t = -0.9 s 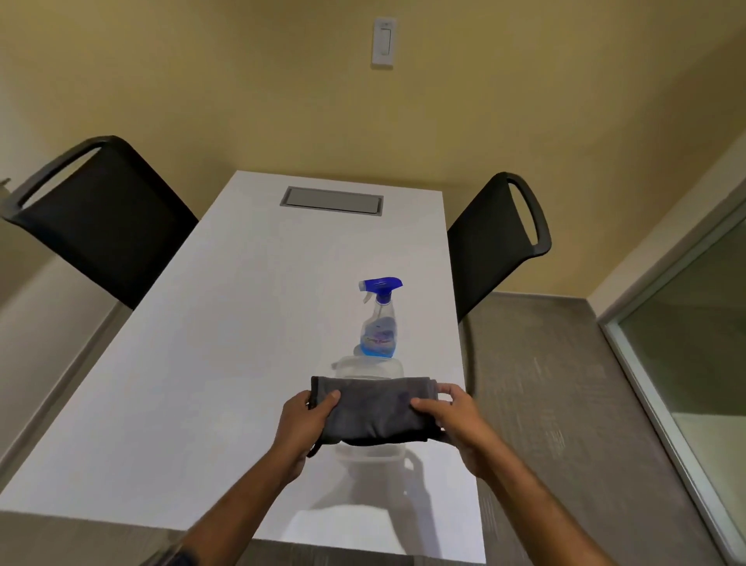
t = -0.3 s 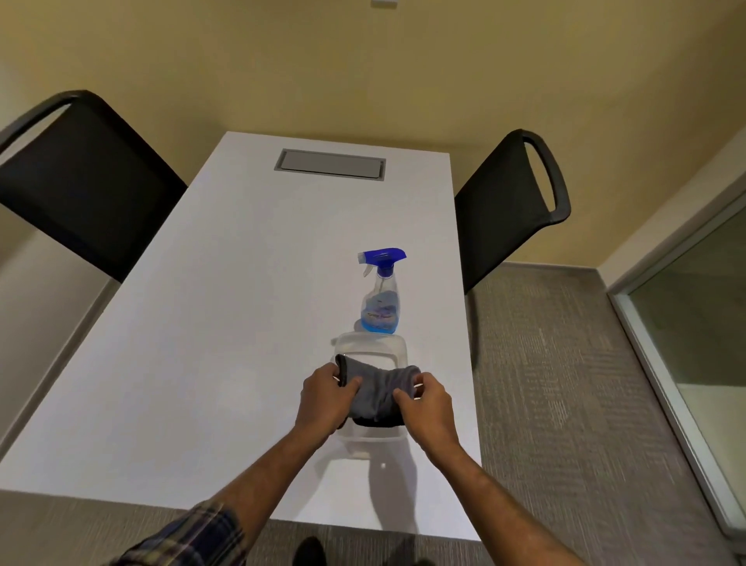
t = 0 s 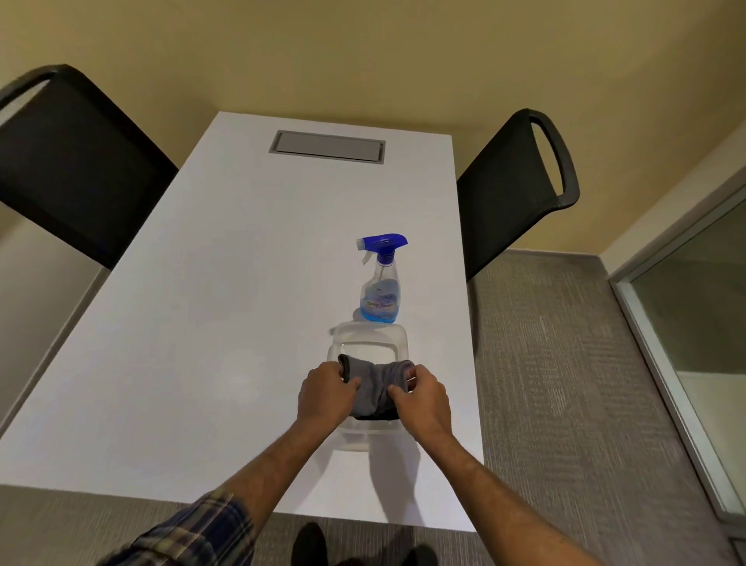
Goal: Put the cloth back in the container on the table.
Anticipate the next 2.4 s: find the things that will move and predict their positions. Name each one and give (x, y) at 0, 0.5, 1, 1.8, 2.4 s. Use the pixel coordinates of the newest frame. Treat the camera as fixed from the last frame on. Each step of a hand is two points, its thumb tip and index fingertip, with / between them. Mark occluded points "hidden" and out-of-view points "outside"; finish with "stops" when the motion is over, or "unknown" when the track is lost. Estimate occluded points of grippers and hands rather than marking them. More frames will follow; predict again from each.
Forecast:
blue spray bottle: (381, 282) (381, 282) (381, 282) (391, 251) (373, 319)
left hand: (356, 376)/(344, 386) (352, 379)/(345, 374) (370, 309)/(355, 284) (387, 276)/(378, 239) (373, 334)/(371, 305)
right hand: (392, 385)/(403, 376) (392, 385)/(395, 382) (387, 302)/(410, 278) (384, 266)/(395, 240) (369, 331)/(376, 302)

